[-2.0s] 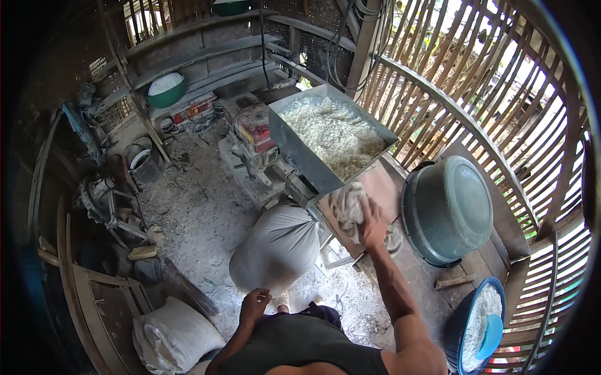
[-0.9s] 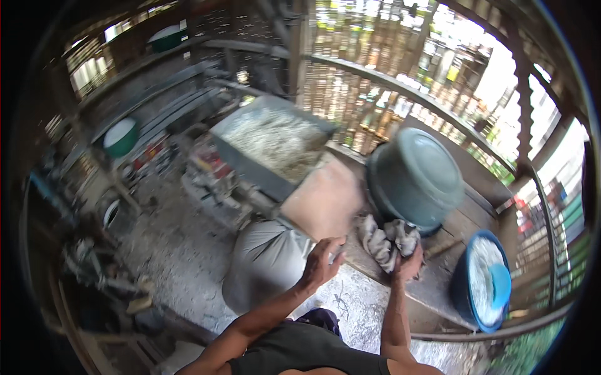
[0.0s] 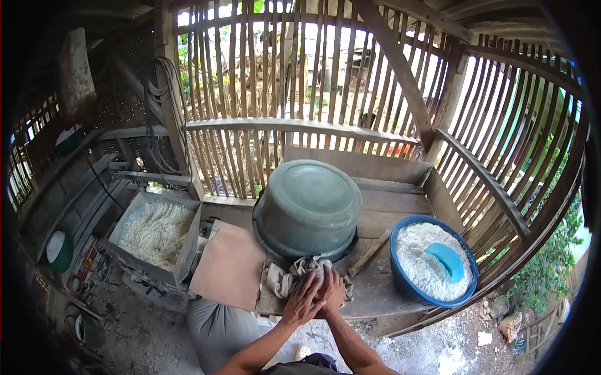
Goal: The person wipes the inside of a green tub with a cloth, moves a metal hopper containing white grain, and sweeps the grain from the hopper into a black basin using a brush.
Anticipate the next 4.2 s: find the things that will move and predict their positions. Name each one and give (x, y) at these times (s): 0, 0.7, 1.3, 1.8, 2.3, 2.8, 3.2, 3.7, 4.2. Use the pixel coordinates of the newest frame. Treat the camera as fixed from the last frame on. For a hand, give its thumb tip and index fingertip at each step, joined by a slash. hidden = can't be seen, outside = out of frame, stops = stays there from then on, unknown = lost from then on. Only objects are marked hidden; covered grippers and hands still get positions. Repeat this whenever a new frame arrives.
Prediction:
left hand: (324, 303)/(318, 280) (316, 298)/(307, 280) (346, 313)/(336, 292) (345, 300)/(334, 273) (340, 308)/(328, 284) (338, 318)/(330, 297) (335, 317)/(330, 296) (298, 314)/(292, 311) (306, 314)/(301, 297)

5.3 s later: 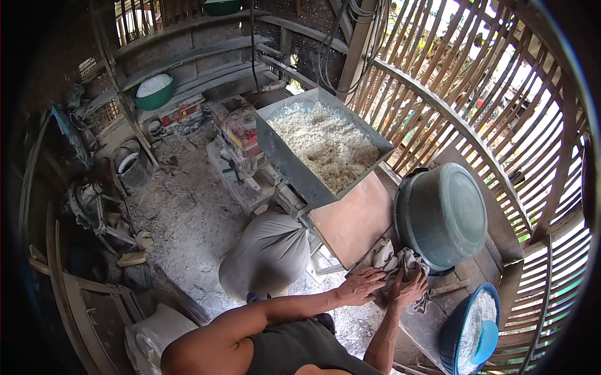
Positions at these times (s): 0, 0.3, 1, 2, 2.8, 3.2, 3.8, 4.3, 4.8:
left hand: (374, 299)/(385, 282) (375, 299)/(385, 282) (373, 299)/(385, 282) (372, 298)/(385, 282) (372, 298)/(384, 283) (372, 299)/(385, 282) (372, 299)/(384, 282) (372, 298)/(385, 282) (380, 288)/(386, 269)

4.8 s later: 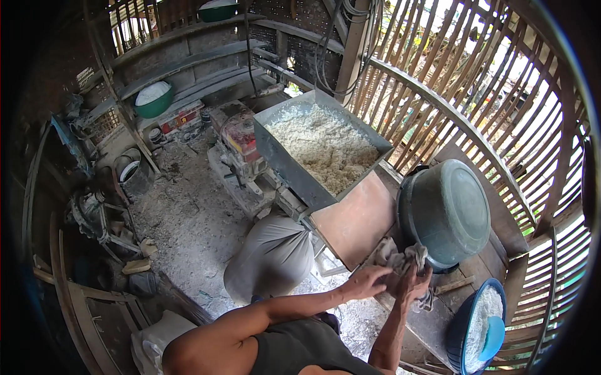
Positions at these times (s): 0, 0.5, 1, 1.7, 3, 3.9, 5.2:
grey cloth: (402, 263) (405, 258) (388, 247) (457, 270) (485, 242) (516, 279) (499, 214)
large green tub: (444, 214) (444, 214) (444, 214) (471, 209) (522, 215) (492, 244) (451, 214)
left hand: (384, 288)/(390, 269) (369, 215)/(383, 210) (379, 261)/(377, 226) (446, 270)/(455, 255) (475, 246)/(473, 226) (474, 214)/(465, 209) (456, 140)/(458, 157)
right hand: (412, 263)/(421, 259) (379, 244)/(390, 219) (409, 251)/(411, 245) (471, 272)/(475, 263) (492, 248)/(493, 244) (506, 281)/(517, 279) (485, 228)/(501, 217)

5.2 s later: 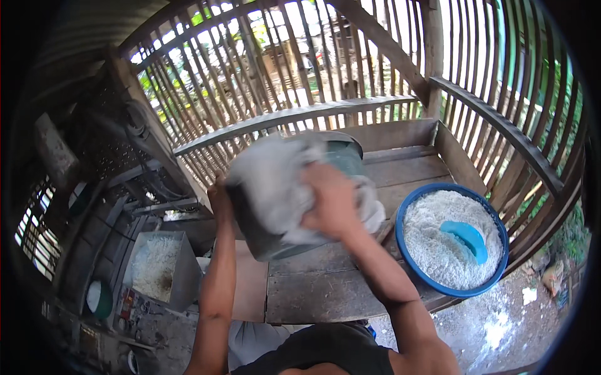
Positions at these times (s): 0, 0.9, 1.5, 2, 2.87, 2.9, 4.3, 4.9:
grey cloth: (286, 186) (347, 152) (257, 181) (379, 171) (417, 217) (421, 218) (267, 223) (295, 253)
large green tub: (300, 206) (284, 203) (308, 201) (295, 202) (287, 235) (290, 235) (302, 222) (286, 228)
left hand: (217, 173)/(236, 178) (202, 182)/(209, 189) (217, 174)/(223, 181) (228, 156)/(229, 169) (221, 170)/(231, 173) (224, 171)/(232, 175) (247, 206)/(240, 189) (215, 244)/(207, 236)
right hand: (302, 203)/(304, 177) (339, 165)/(344, 154) (270, 209)/(267, 174) (361, 179)/(364, 171) (414, 233)/(413, 226) (416, 235)/(415, 228) (259, 210)/(266, 207) (298, 268)/(294, 254)

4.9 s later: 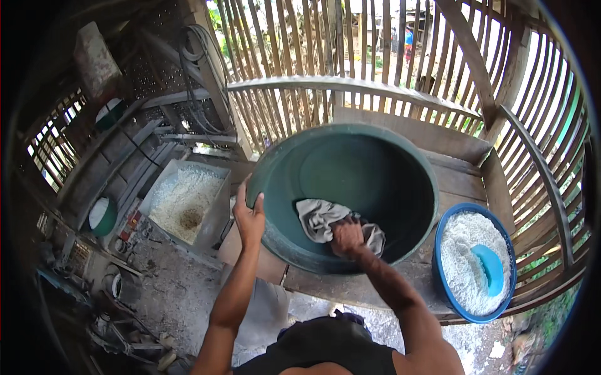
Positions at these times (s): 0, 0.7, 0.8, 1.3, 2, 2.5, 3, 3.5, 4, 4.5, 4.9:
grey cloth: (333, 223) (310, 215) (323, 200) (307, 214) (364, 273) (366, 267) (424, 168) (425, 184) stops
large green tub: (342, 197) (363, 195) (357, 196) (356, 189) (372, 188) (358, 170) (349, 184) (358, 173) (359, 172) (360, 181) (353, 186)
left hand: (261, 192)/(255, 181) (288, 190)/(283, 179) (284, 191)/(280, 179) (276, 192)/(271, 180) (329, 201)/(341, 196) (289, 166)/(289, 156) (292, 189)/(283, 178) (355, 209)/(326, 181) (342, 225)/(343, 195) (303, 280)/(302, 275) (119, 236)/(119, 234)
right hand: (327, 238)/(328, 223) (307, 229)/(311, 211) (332, 201)/(335, 178) (316, 222)/(316, 203) (386, 258)/(393, 243) (383, 265)/(387, 245) (413, 188)/(425, 177) (372, 213)/(400, 200) (363, 219)/(394, 209) (358, 232)/(388, 217) (307, 182)/(320, 160)

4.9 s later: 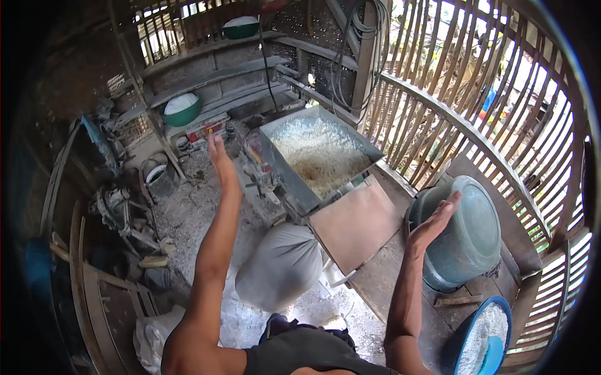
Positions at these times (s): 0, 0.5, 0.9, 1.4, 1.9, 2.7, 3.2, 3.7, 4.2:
left hand: (221, 138)/(215, 135) (258, 127)/(273, 132) (269, 131)/(269, 133) (274, 134)/(270, 138) (282, 205)/(282, 207) (315, 287)/(315, 276) (269, 290)/(262, 292) (272, 252)/(279, 261) (222, 257)/(240, 237)
right hand: (445, 211)/(456, 199) (387, 190)/(381, 179) (422, 158)/(404, 151) (408, 151)/(378, 147) (381, 264)/(376, 277) (267, 280)/(268, 258) (338, 275)/(337, 277) (305, 256)/(304, 269) (272, 252)/(267, 249)

